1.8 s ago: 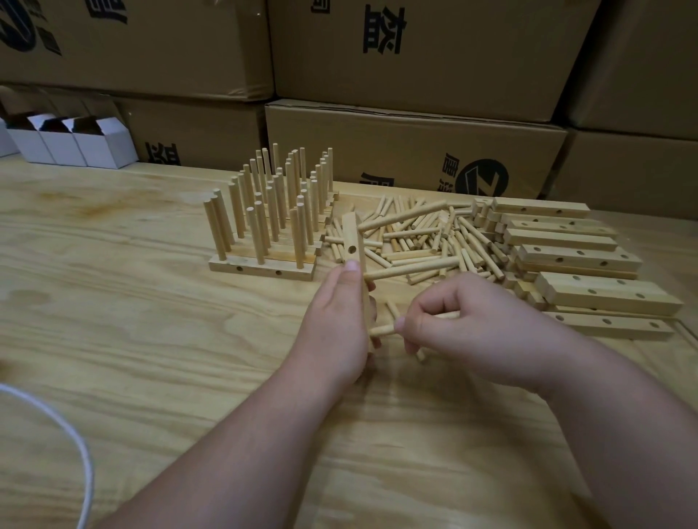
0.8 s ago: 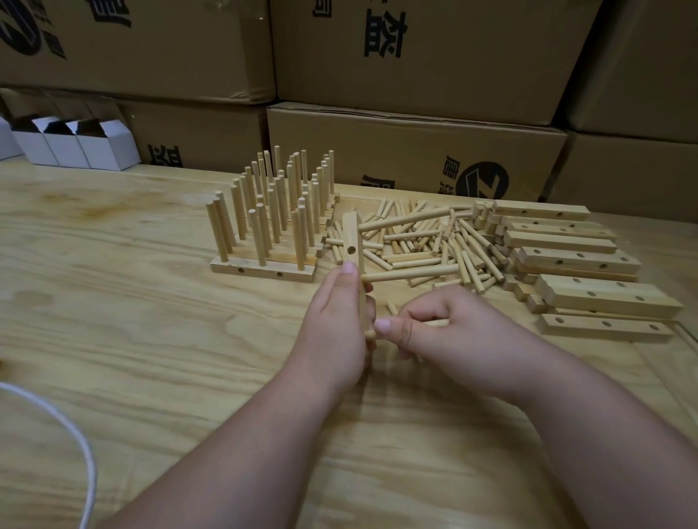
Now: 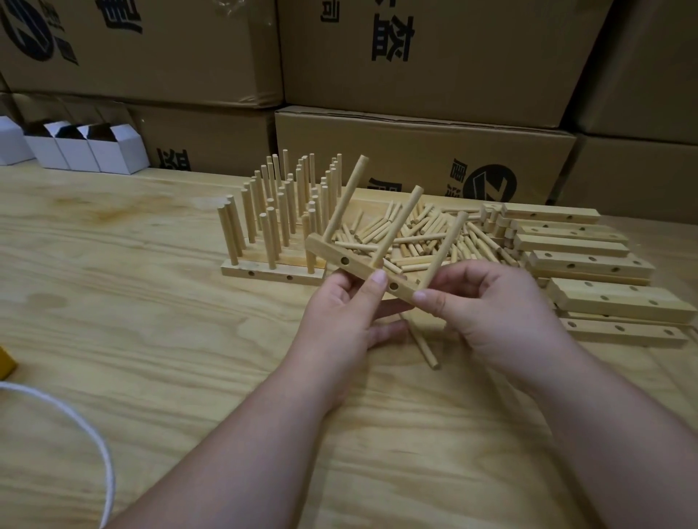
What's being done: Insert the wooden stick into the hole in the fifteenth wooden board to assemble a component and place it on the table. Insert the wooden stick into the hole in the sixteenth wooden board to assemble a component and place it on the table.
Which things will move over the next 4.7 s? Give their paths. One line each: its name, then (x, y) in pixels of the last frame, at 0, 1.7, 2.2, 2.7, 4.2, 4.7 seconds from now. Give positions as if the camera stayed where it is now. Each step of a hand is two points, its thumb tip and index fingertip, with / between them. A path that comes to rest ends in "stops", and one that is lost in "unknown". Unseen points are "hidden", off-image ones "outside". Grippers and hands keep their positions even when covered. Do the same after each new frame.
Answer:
wooden board with pegs: (365, 269) (266, 290) (263, 283) stops
wooden stick: (443, 251) (309, 255) stops
wooden board with holes: (628, 304) (628, 304) (628, 304) (628, 304) (460, 297) (386, 307)
right hand: (412, 294)/(423, 285) (310, 285)/(315, 291) (303, 275)/(318, 287) (408, 246)/(417, 274) (464, 306)/(459, 285) (469, 305)/(464, 288)

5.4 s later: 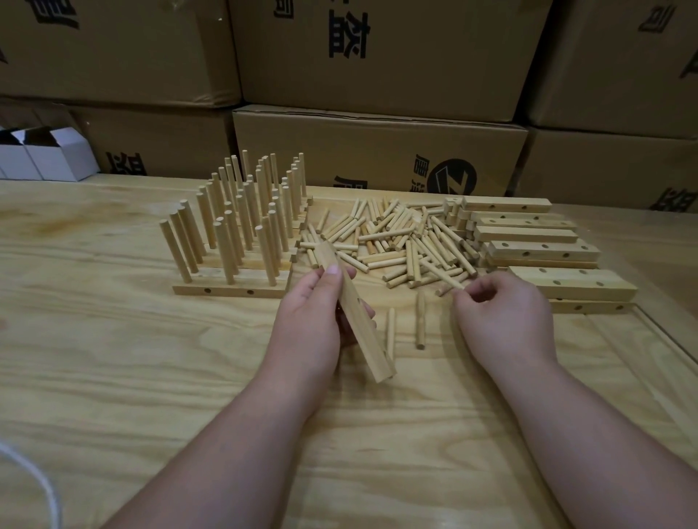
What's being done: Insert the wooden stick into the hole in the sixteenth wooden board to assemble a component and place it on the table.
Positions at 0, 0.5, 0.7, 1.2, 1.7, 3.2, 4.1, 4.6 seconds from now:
wooden board with holes: (354, 311) (344, 318) (351, 324) (350, 271) (335, 288) (349, 332) (350, 348) (354, 345)
wooden stick: (444, 276) (390, 278) (399, 276) (411, 263) (413, 262) (403, 273) (403, 282) (399, 285)
left hand: (332, 264)/(358, 272) (329, 264)/(362, 266) (344, 270)/(358, 260) (339, 293)/(349, 255) (351, 294)/(357, 263) (349, 263)/(373, 262) (352, 267)/(366, 303) (351, 266)/(370, 297)
right hand: (459, 287)/(467, 297) (429, 281)/(417, 268) (438, 275)/(424, 263) (449, 266)/(442, 256) (452, 268)/(444, 257) (446, 268)/(431, 261) (445, 265)/(431, 285) (440, 268)/(447, 319)

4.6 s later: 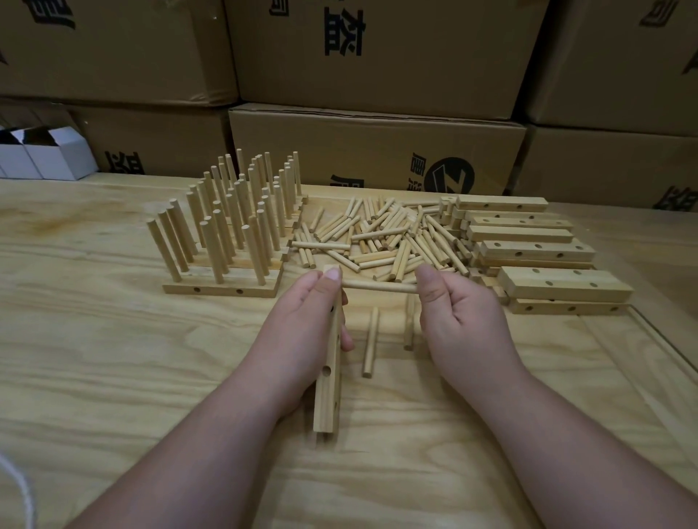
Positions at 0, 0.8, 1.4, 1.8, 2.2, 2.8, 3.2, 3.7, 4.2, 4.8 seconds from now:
wooden board with holes: (329, 347) (328, 344) (335, 352) (334, 351) (338, 316) (313, 295) (317, 297) (327, 300) stops
wooden stick: (384, 286) (381, 282) (388, 286) (386, 286) (398, 268) (352, 229) (358, 232) (377, 240) (373, 236) (386, 251)
wooden stick: (371, 341) (371, 341) (371, 341) (371, 341) (371, 341) (371, 341) (401, 295) (382, 300) (377, 297) (382, 299)
left hand: (334, 266)/(354, 297) (329, 263)/(347, 298) (334, 267)/(351, 307) (333, 268)/(350, 308) (335, 268)/(365, 294) (299, 263)/(331, 279) (305, 263)/(334, 280) (316, 264)/(346, 285) (315, 265)/(348, 284) (325, 263)/(347, 294)
right hand: (424, 269)/(432, 321) (409, 271)/(411, 299) (424, 268)/(427, 307) (419, 268)/(418, 304) (439, 259)/(429, 299) (343, 381)/(355, 295) (380, 320)/(376, 274) (381, 300)/(375, 298) (385, 299)/(371, 290) (384, 295)/(371, 294)

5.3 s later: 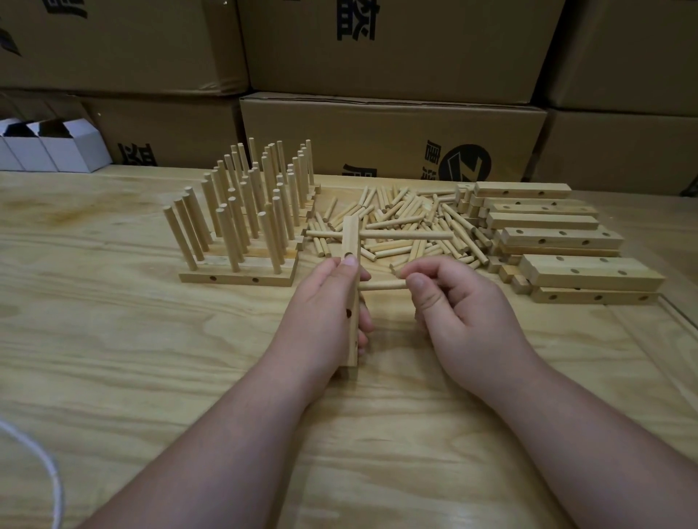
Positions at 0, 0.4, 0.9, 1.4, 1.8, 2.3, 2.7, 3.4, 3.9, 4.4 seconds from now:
wooden board with holes: (351, 289) (342, 288) (338, 288) (334, 287) (335, 285) (330, 271) (326, 270) (332, 274) (334, 272) (344, 270)
wooden stick: (406, 235) (389, 223) (383, 226) (378, 227) (375, 221) (364, 201) (362, 203) (377, 214) (383, 217) (398, 220)
wooden stick: (404, 284) (392, 269) (388, 272) (387, 273) (389, 265) (373, 248) (371, 249) (380, 261) (385, 267) (396, 274)
wooden stick: (430, 310) (430, 310) (430, 310) (430, 310) (430, 310) (426, 306) (397, 343) (387, 322) (388, 321) (390, 332)
left hand: (349, 252)/(373, 280) (331, 253)/(359, 272) (322, 251)/(354, 274) (319, 252)/(350, 274) (318, 255)/(348, 268) (311, 244)/(347, 244) (307, 244)/(345, 245) (315, 247)/(350, 254) (316, 248)/(350, 257) (323, 246)/(360, 255)
right hand: (411, 277)/(397, 279) (429, 268)/(420, 257) (422, 267)/(417, 271) (421, 270)/(416, 284) (446, 261)/(434, 261) (425, 311)/(433, 312) (382, 338)/(399, 330) (376, 331)/(360, 317) (376, 328)/(361, 316) (371, 332)/(356, 330)

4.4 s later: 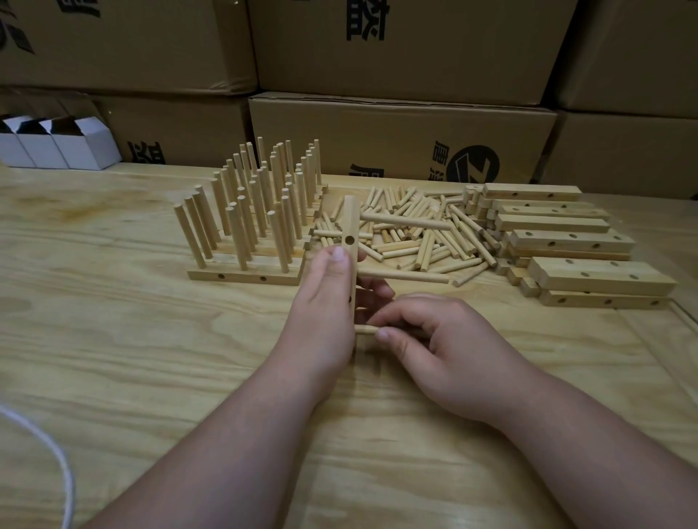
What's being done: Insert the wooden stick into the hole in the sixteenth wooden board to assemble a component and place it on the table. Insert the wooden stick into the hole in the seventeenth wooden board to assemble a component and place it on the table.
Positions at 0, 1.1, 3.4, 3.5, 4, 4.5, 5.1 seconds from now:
wooden board with holes: (351, 270) (340, 261) (238, 286) stops
wooden stick: (406, 220) (332, 181) (186, 243) stops
wooden stick: (404, 275) (376, 219) (231, 247) stops
wooden stick: (397, 333) (418, 254) (278, 252) stops
wooden board with holes: (610, 280) (610, 280) (610, 280) (610, 280) (608, 279) (448, 277) (379, 271)
left hand: (332, 246)/(369, 255) (319, 248)/(327, 230) unknown
right hand: (379, 333)/(364, 330) (391, 310)/(399, 294) unknown

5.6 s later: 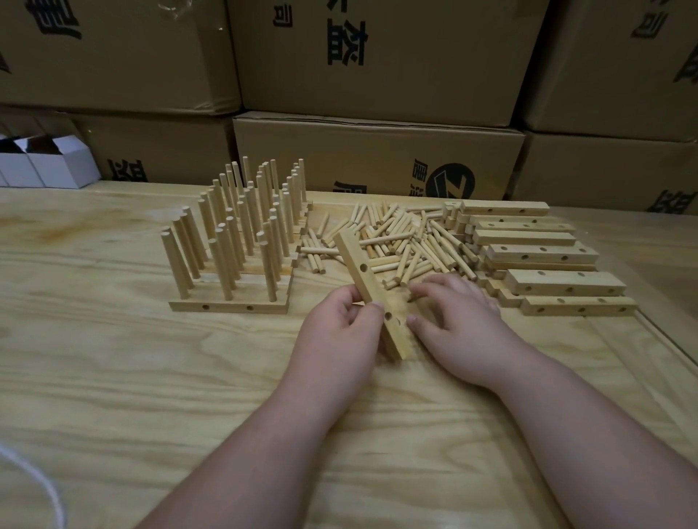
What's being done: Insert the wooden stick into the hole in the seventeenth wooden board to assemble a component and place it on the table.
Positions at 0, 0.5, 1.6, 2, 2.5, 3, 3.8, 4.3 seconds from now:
wooden board with holes: (373, 294) (361, 300) (341, 312) stops
small bunch of wooden sticks: hidden (434, 298) (413, 305) (408, 314) (407, 313) (407, 301) (406, 308) (438, 274)
left hand: (384, 305)/(399, 291) (358, 306)/(379, 282) (332, 272)/(359, 280) (335, 271)/(362, 281) (336, 273)/(364, 280) (337, 271)/(364, 280) (337, 271)/(365, 281) (316, 261)/(365, 278)
right hand: (410, 311)/(406, 279) (452, 314)/(412, 284) (425, 304)/(412, 290) (398, 310)/(402, 266) (395, 310)/(401, 278) (407, 308)/(403, 301) (408, 305)/(400, 299) (436, 268)/(437, 278)

